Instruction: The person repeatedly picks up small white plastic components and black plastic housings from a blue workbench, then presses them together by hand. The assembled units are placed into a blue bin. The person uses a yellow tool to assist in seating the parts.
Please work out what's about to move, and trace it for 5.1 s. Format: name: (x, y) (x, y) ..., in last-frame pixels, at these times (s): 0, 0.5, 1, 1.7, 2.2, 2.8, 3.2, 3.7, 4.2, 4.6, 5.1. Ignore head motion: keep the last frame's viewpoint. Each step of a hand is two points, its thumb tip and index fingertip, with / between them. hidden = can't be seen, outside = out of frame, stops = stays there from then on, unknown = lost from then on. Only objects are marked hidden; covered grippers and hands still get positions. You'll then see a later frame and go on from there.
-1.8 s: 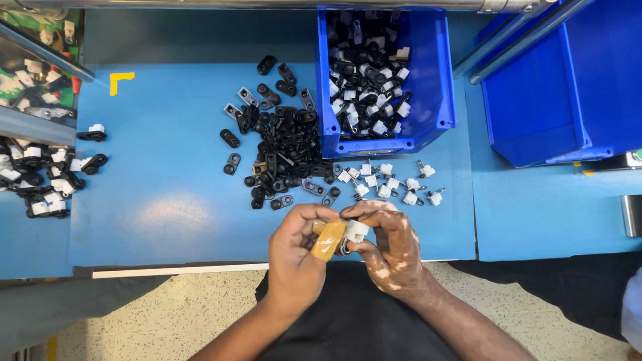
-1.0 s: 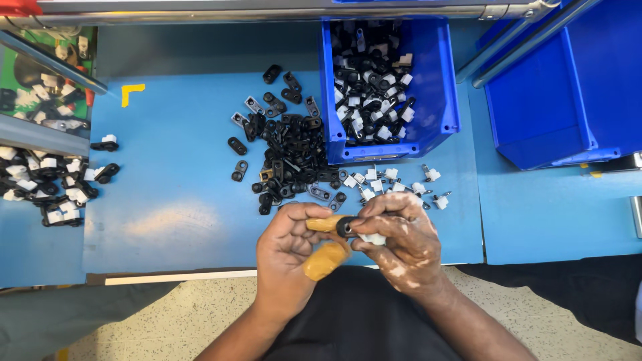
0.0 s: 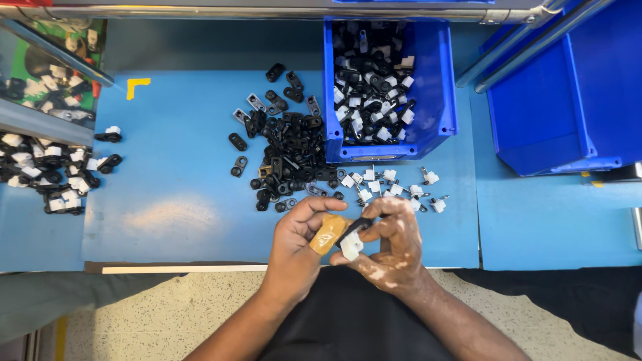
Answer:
white plastic component: hidden (399, 233) (381, 234) (366, 235) (361, 239) (366, 228) (363, 225) (379, 243) (390, 220) (380, 243) (381, 248)
black plastic housing: hidden hidden (340, 218) (362, 243) (345, 243) (357, 227) (353, 231) (356, 234) (368, 216) (370, 228) (390, 227)
left hand: (337, 233)/(340, 211) (335, 210)/(325, 196) (336, 213)/(343, 204) (352, 247)/(352, 229) (344, 233)/(357, 232) (344, 240)/(347, 211) (340, 225)/(339, 210) (354, 242)/(345, 222) (353, 230)/(345, 218) (359, 219)/(357, 204) (372, 236)/(372, 211)
right hand: (331, 262)/(365, 238) (402, 198)/(422, 182) (371, 244)/(384, 215) (368, 241)/(370, 226) (367, 244)/(364, 235) (364, 245)/(375, 219) (360, 237)/(376, 215) (357, 254)/(363, 237) (369, 223)/(380, 210) (361, 258)/(386, 230) (360, 269)/(392, 236)

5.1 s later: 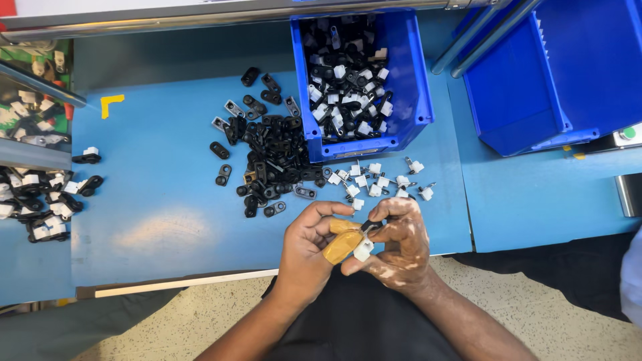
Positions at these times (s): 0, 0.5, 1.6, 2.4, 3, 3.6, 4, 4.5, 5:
white plastic component: hidden hidden (343, 189) (334, 228) (339, 233) (343, 229) (339, 237) stops
black plastic housing: hidden hidden (306, 216) (336, 241) (336, 247) (339, 239) (338, 248) (328, 253) (331, 234)
left hand: (352, 239)/(351, 213) (308, 215)/(312, 194) (298, 233)/(309, 197) (321, 232)/(326, 218) (325, 238)/(329, 216) (329, 240)/(331, 218) (330, 255)/(325, 232) (319, 241)/(329, 229) (329, 251)/(328, 225)
right hand: (344, 273)/(372, 237) (396, 170)/(411, 144) (335, 195)/(343, 183) (342, 232)/(332, 218) (344, 237)/(340, 223) (345, 241)/(345, 220) (343, 238)/(342, 213) (343, 240)/(331, 233) (341, 249)/(344, 219)

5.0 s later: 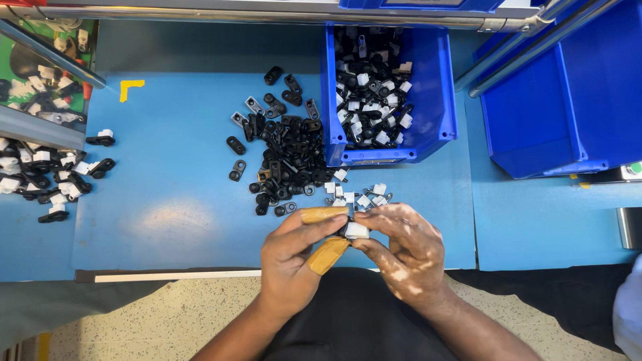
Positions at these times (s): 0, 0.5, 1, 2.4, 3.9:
black plastic housing: (345, 229) (342, 245) (340, 218) (340, 213) hidden
left hand: (341, 245)/(343, 219) (335, 242)/(338, 218) (341, 238)/(333, 205) (344, 224)/(328, 205) (275, 207)/(268, 195)
right hand: (354, 244)/(359, 215) (354, 233)/(353, 220) (344, 239)/(358, 217) (349, 246)/(358, 223) (357, 217)/(354, 199)

